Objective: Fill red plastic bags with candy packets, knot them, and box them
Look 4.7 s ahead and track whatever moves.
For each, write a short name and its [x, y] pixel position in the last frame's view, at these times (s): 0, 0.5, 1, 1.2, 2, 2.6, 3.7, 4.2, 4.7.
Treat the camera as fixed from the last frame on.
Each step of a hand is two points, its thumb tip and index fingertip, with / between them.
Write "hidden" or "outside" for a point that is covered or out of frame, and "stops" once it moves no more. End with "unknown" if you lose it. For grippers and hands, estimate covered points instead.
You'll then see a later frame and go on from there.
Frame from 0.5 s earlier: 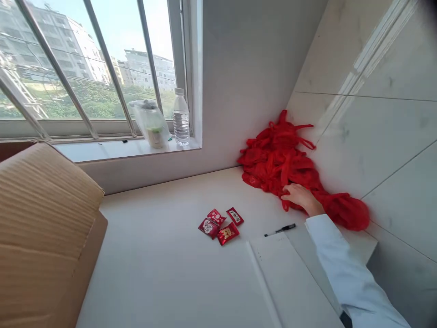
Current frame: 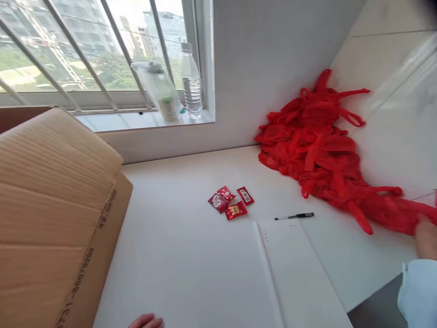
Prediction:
red plastic bag: [324, 220] [240, 243] [200, 289] [182, 306] [177, 317] [177, 320] outside outside outside

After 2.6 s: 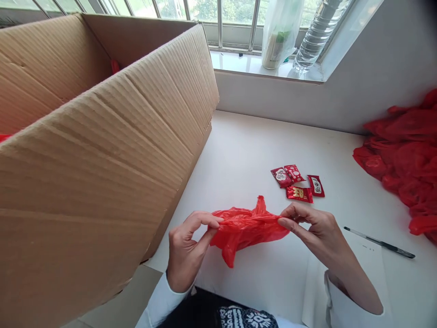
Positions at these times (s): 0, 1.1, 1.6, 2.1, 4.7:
red plastic bag: [247, 228] [257, 233] [268, 249] [264, 274] [251, 221]
left hand: [216, 225]/[218, 230] [250, 262]/[208, 203] [198, 244]/[198, 250] outside [237, 211]/[228, 218]
right hand: [282, 219]/[286, 228] [295, 238]/[294, 205] [335, 233]/[340, 228] [335, 284]/[332, 312] [292, 261]/[281, 267]

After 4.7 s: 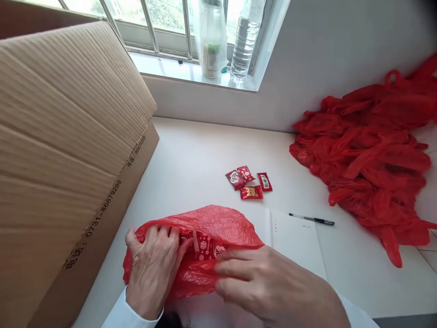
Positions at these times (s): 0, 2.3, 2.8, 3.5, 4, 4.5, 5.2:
red plastic bag: [198, 246] [198, 259] [200, 258] [203, 258] [201, 256] [200, 254] [198, 251]
red and gold candy packet: [251, 193] [251, 193] [251, 193] [251, 199] [226, 212] [192, 230] [192, 230]
dark red candy packet with white label: [264, 181] [264, 183] [279, 189] [253, 187] [253, 187] [262, 185] [201, 235]
left hand: [187, 237]/[178, 247] [155, 301]/[148, 267] [158, 303]/[152, 265] [160, 297]/[155, 262] [156, 304]/[153, 267] unknown
right hand: [234, 284]/[226, 295] [262, 183]/[267, 184] [277, 194]/[281, 182] [250, 200]/[251, 195] unknown

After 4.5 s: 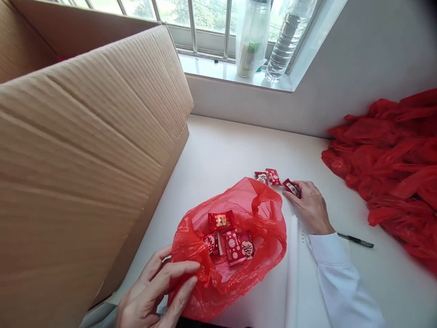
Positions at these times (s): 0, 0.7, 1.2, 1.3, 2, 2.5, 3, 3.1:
red plastic bag: [231, 245] [229, 242] [239, 257] [248, 275] outside [279, 305] [274, 296] [278, 288]
dark red candy packet with white label: [292, 188] [235, 228] hidden hidden hidden hidden hidden hidden
right hand: [287, 188]/[292, 184] [276, 224]/[257, 214] [298, 226]/[298, 236] [332, 229]/[338, 236] [285, 315]/outside [307, 250]/[304, 251] outside outside/[289, 287]

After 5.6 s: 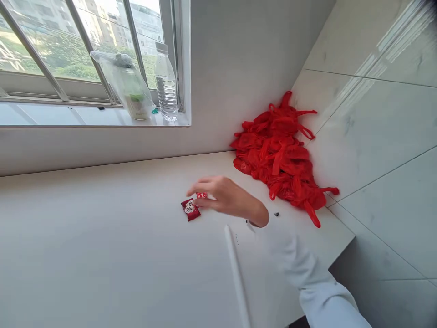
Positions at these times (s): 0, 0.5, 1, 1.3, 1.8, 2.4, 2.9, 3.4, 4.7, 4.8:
red plastic bag: [314, 199] [316, 199] [269, 226] [181, 260] [179, 262] [164, 280] [156, 280] [152, 261] stops
black and clear pen: [275, 214] [275, 214] [275, 214] [275, 214] [275, 214] [275, 214] [275, 214] [268, 221] [280, 241] [278, 242]
right hand: [198, 201]/[192, 197] [304, 198]/[314, 193] [281, 222]/[277, 211] [219, 249]/[201, 260] [190, 274]/[191, 258] [194, 249]/[203, 260] [162, 280]/[151, 276] [274, 223]/[267, 218] [258, 235]/[261, 237] [253, 237]/[257, 240]

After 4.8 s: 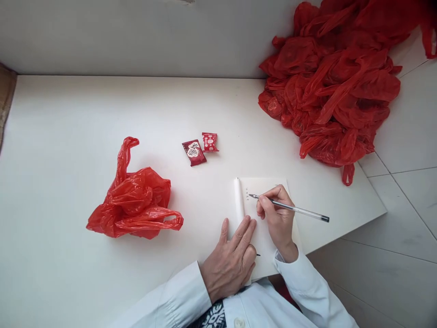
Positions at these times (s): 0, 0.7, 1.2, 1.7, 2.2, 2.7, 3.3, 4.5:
black and clear pen: [290, 207] [284, 214] [282, 211] [282, 211] [292, 205] [296, 253] [238, 321] hidden
left hand: [252, 260]/[248, 256] [249, 256]/[246, 257] [249, 256]/[246, 257] [249, 255]/[246, 257] [251, 257]/[247, 259] [231, 242]/[234, 234] [217, 273]/[218, 271] unknown
right hand: [261, 197]/[264, 201] [257, 203]/[259, 212] [256, 203]/[258, 212] [257, 202]/[260, 212] [265, 199]/[270, 208] [268, 228]/[260, 245] [228, 247]/[197, 248] unknown

